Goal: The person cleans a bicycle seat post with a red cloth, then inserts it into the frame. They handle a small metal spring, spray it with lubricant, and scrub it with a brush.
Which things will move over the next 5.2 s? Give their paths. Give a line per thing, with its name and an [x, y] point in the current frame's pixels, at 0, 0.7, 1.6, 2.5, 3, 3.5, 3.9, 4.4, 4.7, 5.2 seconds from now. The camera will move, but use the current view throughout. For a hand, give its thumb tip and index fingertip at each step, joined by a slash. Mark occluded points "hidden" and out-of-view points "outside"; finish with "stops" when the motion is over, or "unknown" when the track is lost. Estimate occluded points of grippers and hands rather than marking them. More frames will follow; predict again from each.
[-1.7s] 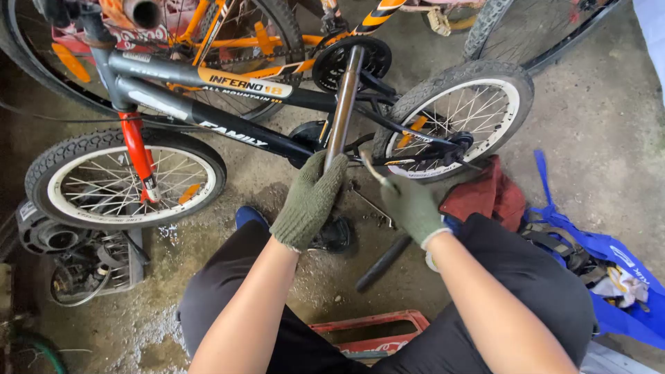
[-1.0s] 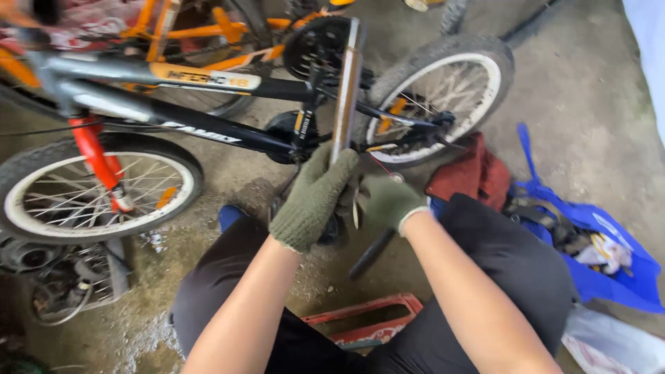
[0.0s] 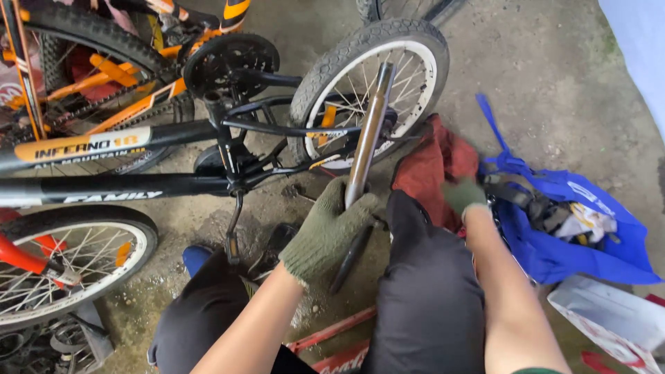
metal seat post: [369, 137] [372, 138] [282, 156] [267, 179] [235, 192] [226, 174] [259, 184] [286, 206] [261, 207] [296, 217]
red cloth: [434, 168] [443, 156] [265, 266] [178, 224] [203, 234] [143, 294] [153, 227] [227, 193] [160, 260] [254, 173]
left hand: [372, 204]/[370, 193] [390, 191]/[376, 195] [309, 251]/[300, 213] [279, 250]/[265, 223] [255, 255]/[254, 238] [253, 256]/[241, 224] [276, 264]/[255, 236] [289, 282]/[286, 259] [268, 279]/[267, 275] [293, 301]/[293, 276]
right hand: [440, 184]/[454, 182] [449, 181]/[452, 188] [270, 225]/[297, 178] [221, 167]/[246, 164] [207, 202]/[228, 171] [179, 235]/[167, 185] [202, 178]/[224, 157] [253, 131]/[267, 131] [230, 204]/[235, 184] [254, 155]/[266, 149]

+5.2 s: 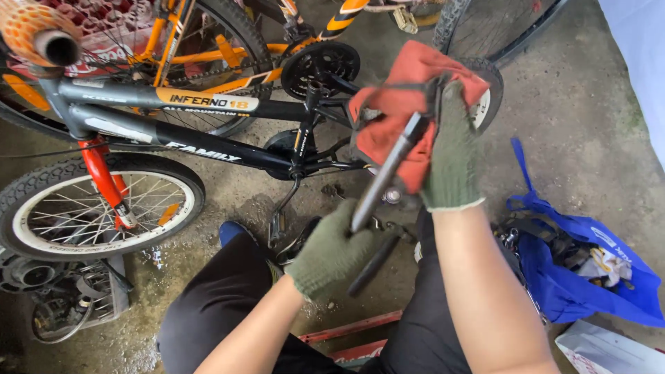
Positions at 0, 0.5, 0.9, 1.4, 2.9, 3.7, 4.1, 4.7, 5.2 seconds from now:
metal seat post: [389, 172] [361, 161] [363, 163] [375, 165] [290, 165] [293, 175] [292, 183] [294, 181] [305, 187]
red cloth: [407, 109] [332, 129] [360, 146] [368, 129] [304, 191] [317, 205] [325, 215] [316, 215] [324, 216]
left hand: [372, 239]/[370, 222] [353, 211]/[345, 197] [357, 214]/[350, 202] [365, 217]/[352, 204] [282, 120]/[293, 126] [286, 120]/[302, 133] [260, 122]/[296, 131] [264, 128]/[300, 143] [286, 143]/[306, 141]
right hand: [387, 108]/[381, 112] [373, 141]/[364, 139] [386, 132]/[373, 138] [414, 102]/[397, 96] [292, 207]/[296, 176] [309, 216]/[316, 192] [320, 228]/[318, 210] [289, 199]/[299, 203] [312, 212]/[309, 198]

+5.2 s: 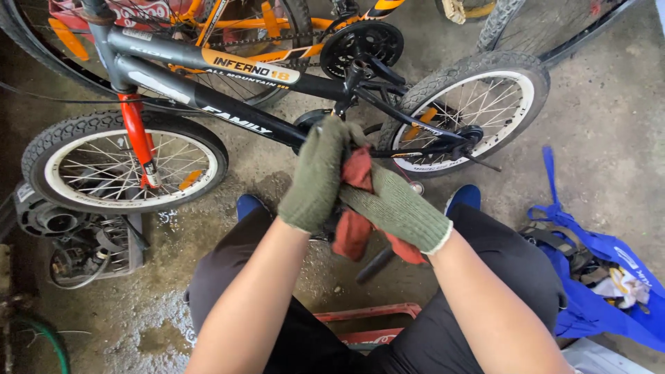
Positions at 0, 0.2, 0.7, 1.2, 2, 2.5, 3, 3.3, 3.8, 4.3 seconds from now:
metal seat post: [343, 171] [325, 167] [338, 172] [351, 175] [336, 171] [323, 168] [355, 151] [360, 142] [367, 137] [348, 130]
red cloth: [359, 203] [353, 205] [350, 183] [358, 190] [356, 172] [347, 192] [394, 129] [417, 125] [405, 158] [378, 193]
left hand: [331, 124]/[350, 125] [308, 114]/[331, 115] [335, 122]/[363, 134] [366, 119]/[370, 125] [293, 102]/[309, 121] [265, 81]/[297, 106] [318, 93]/[305, 99] [304, 113]/[308, 107] [301, 107]/[306, 94] [337, 108]/[332, 89]
right hand: [348, 197]/[345, 183] [340, 209]/[339, 183] [339, 196]/[335, 188] [348, 190]/[346, 162] [351, 208]/[364, 206] [330, 209]/[339, 190] [400, 184]/[405, 153] [407, 173]/[416, 161] [466, 142]/[463, 140] [397, 165]/[382, 168]

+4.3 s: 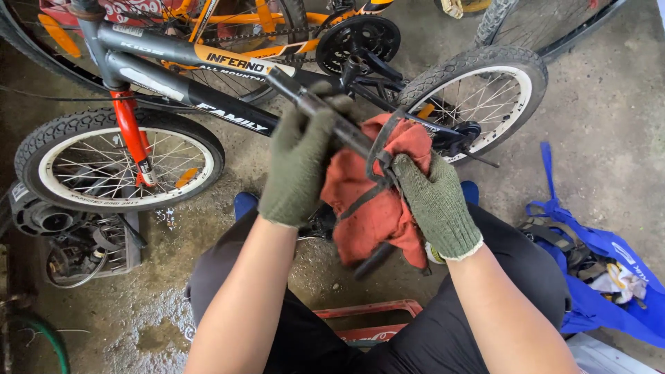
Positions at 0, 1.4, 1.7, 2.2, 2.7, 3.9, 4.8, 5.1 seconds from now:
metal seat post: [345, 129] [345, 123] [342, 133] [337, 127] [392, 116] [394, 136] [397, 146] [412, 153]
red cloth: [376, 192] [399, 139] [401, 136] [388, 143] [376, 160] [367, 141] [398, 107] [398, 122]
left hand: [334, 106]/[328, 87] [351, 112]/[354, 106] [344, 114]/[341, 113] [324, 110]/[326, 100] [354, 147]/[347, 121] [397, 179]/[379, 127] [394, 195]/[379, 136] [393, 205]/[391, 144]
right hand: [395, 163]/[380, 167] [375, 177]/[384, 160] [377, 177]/[387, 168] [368, 181]/[374, 160] [384, 156]/[379, 145] [394, 134]/[402, 144] [415, 131]/[404, 134] [453, 108]/[440, 111]

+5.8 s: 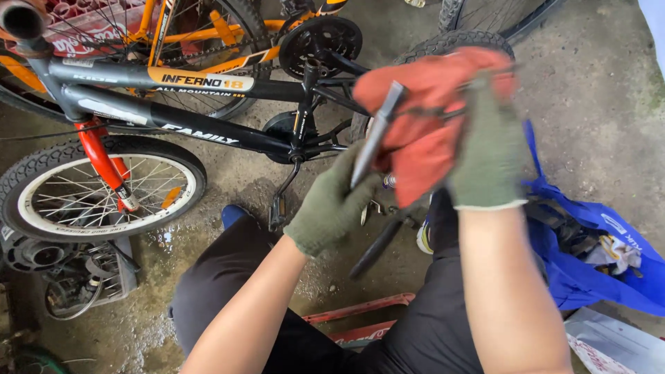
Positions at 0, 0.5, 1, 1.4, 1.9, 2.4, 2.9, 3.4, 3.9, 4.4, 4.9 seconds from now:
metal seat post: [372, 145] [356, 132] [385, 120] [432, 114] [421, 111] [420, 74] [375, 66] [357, 65] [362, 82] [351, 69] [352, 84]
red cloth: [428, 119] [550, 168] [490, 171] stops
small black and grey bicycle: [251, 118] [251, 118] [251, 118] [251, 118] [250, 122] [254, 125] [253, 143] [260, 149] [267, 154] stops
left hand: [383, 186]/[373, 140] [353, 141]/[364, 119] [381, 125]/[393, 127] [368, 112]/[365, 94] [274, 92]/[245, 91] [284, 111]/[252, 103] [276, 138]/[254, 117] [289, 137]/[264, 125] [334, 129]/[328, 117] stops
right hand: [464, 77]/[461, 96] [552, 143]/[566, 157] [505, 103]/[517, 91] [459, 68]/[456, 66] [446, 83]/[446, 68] [438, 50]/[473, 36] [382, 43]/[406, 34] [347, 50]/[370, 39] [356, 78]/[368, 71] [342, 37]/[339, 66] [374, 39]/[373, 66]

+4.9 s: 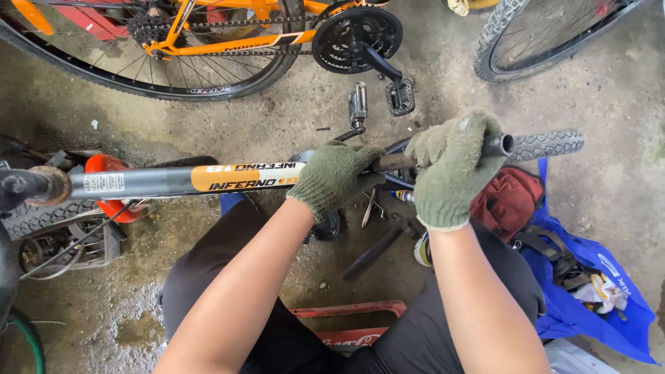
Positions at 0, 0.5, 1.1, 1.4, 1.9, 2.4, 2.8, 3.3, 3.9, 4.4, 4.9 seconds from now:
metal seat post: [428, 157] [416, 154] [399, 153] [397, 155] [393, 152] [390, 152] [396, 144] [410, 137] [422, 129] [430, 121] [420, 124]
small black and grey bicycle: [291, 177] [290, 175] [289, 172] [291, 172] [290, 169] [289, 169] [288, 166] stops
left hand: [383, 177]/[374, 164] [381, 174]/[374, 157] [380, 166]/[375, 151] [377, 172]/[374, 158] [379, 169]/[376, 152] [381, 163]/[374, 153] [371, 155]/[381, 139] [378, 165]/[375, 146] [388, 157]/[386, 138] [387, 156]/[387, 136] [385, 162]/[382, 142]
right hand: [476, 113]/[462, 142] [452, 117]/[438, 139] [388, 132]/[398, 138] [375, 144]/[389, 140] [380, 156]/[388, 139] [374, 158]/[382, 138] [409, 141]/[416, 125] [435, 119]/[451, 107] [404, 130]/[420, 124] [414, 121]/[431, 112] [400, 131]/[411, 127]

